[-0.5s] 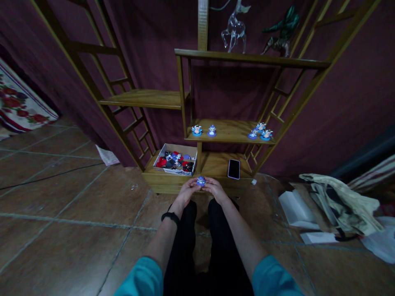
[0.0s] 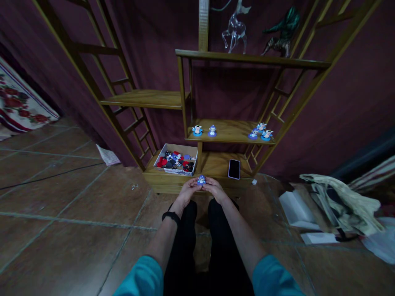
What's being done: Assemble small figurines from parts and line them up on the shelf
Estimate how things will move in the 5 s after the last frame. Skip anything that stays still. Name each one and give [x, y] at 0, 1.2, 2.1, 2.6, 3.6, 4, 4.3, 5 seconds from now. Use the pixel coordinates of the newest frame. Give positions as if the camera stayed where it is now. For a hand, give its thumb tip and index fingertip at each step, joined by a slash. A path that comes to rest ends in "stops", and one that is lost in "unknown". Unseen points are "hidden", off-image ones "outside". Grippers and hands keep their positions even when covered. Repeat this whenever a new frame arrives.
left hand: [202, 187]/[201, 179] [201, 185]/[201, 180] [204, 187]/[202, 180] [203, 186]/[202, 178] [207, 189]/[206, 181] [208, 190]/[208, 185] [207, 187]/[206, 183] [204, 184]/[202, 173]
right hand: [203, 186]/[202, 178] [204, 183]/[202, 179] [206, 185]/[205, 178] [206, 186]/[205, 178] [208, 188]/[207, 181] [209, 188]/[207, 184] [209, 185]/[207, 182] [206, 182]/[205, 174]

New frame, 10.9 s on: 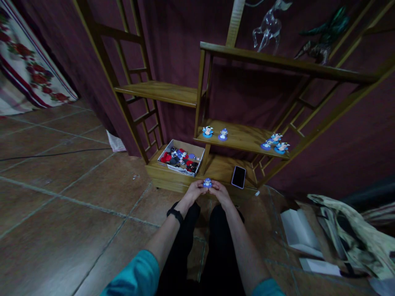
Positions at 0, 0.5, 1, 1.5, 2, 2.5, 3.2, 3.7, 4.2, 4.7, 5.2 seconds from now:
purple and white duck figurine on a round base: [207, 183] [208, 184] [208, 185] [210, 187] [214, 187] [215, 188] [217, 189] [212, 186] [210, 184] stops
right hand: [209, 189]/[208, 182] [209, 189]/[210, 181] [210, 189]/[210, 182] [212, 191]/[211, 183] [213, 190]/[212, 183] [216, 192]/[213, 182] [218, 194]/[214, 184] [214, 191]/[213, 184] [211, 189]/[211, 183] [213, 187]/[212, 183] [214, 187]/[213, 182]

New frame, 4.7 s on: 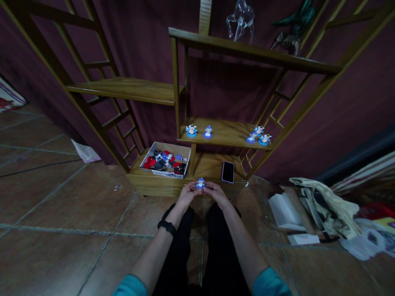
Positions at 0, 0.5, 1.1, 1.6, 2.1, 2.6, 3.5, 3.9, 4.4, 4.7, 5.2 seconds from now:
purple and white duck figurine on a round base: [201, 184] [200, 184] [200, 185] [202, 184] [204, 185] [220, 167] [245, 127] stops
left hand: [203, 190]/[201, 184] [202, 190]/[198, 185] [201, 191]/[203, 182] [203, 190]/[201, 183] [204, 191]/[202, 184] [203, 187]/[202, 179] [198, 183]/[199, 181] stops
right hand: [203, 188]/[202, 184] [205, 188]/[203, 183] [203, 191]/[205, 184] [202, 188]/[203, 183] [202, 187]/[203, 184] [219, 168]/[219, 164] [245, 130]/[244, 125] stops

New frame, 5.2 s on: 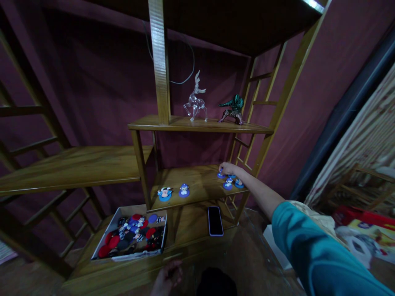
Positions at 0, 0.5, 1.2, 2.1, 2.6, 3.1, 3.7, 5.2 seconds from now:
left hand: [183, 269]/[183, 265] [184, 268]/[183, 266] [181, 271]/[181, 268] [127, 258]/[122, 256] [107, 239]/[101, 238] [88, 244]/[80, 244] [84, 246]/[75, 245] [80, 247]/[72, 245]
right hand: [222, 176]/[219, 173] [222, 176]/[219, 173] [231, 171]/[229, 169] [181, 267]/[179, 266] [147, 250]/[143, 252] [135, 227]/[129, 226] [136, 234]/[130, 226] [135, 221]/[131, 222]

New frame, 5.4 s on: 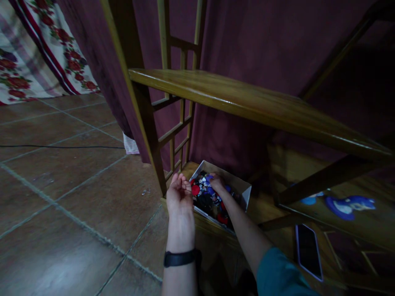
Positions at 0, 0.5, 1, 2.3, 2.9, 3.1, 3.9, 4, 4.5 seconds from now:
round purple base disc: [209, 178] [209, 180] hidden [196, 173] [218, 180] [224, 187] hidden hidden hidden
flat purple and white character piece: hidden hidden [210, 189] [211, 183] [235, 218] [242, 209] [241, 201] stops
left hand: [182, 180]/[176, 174] [181, 180]/[176, 174] [184, 180]/[179, 174] [198, 176]/[197, 172] [216, 181]/[219, 180] [222, 189]/[223, 187] [239, 197]/[239, 196] stops

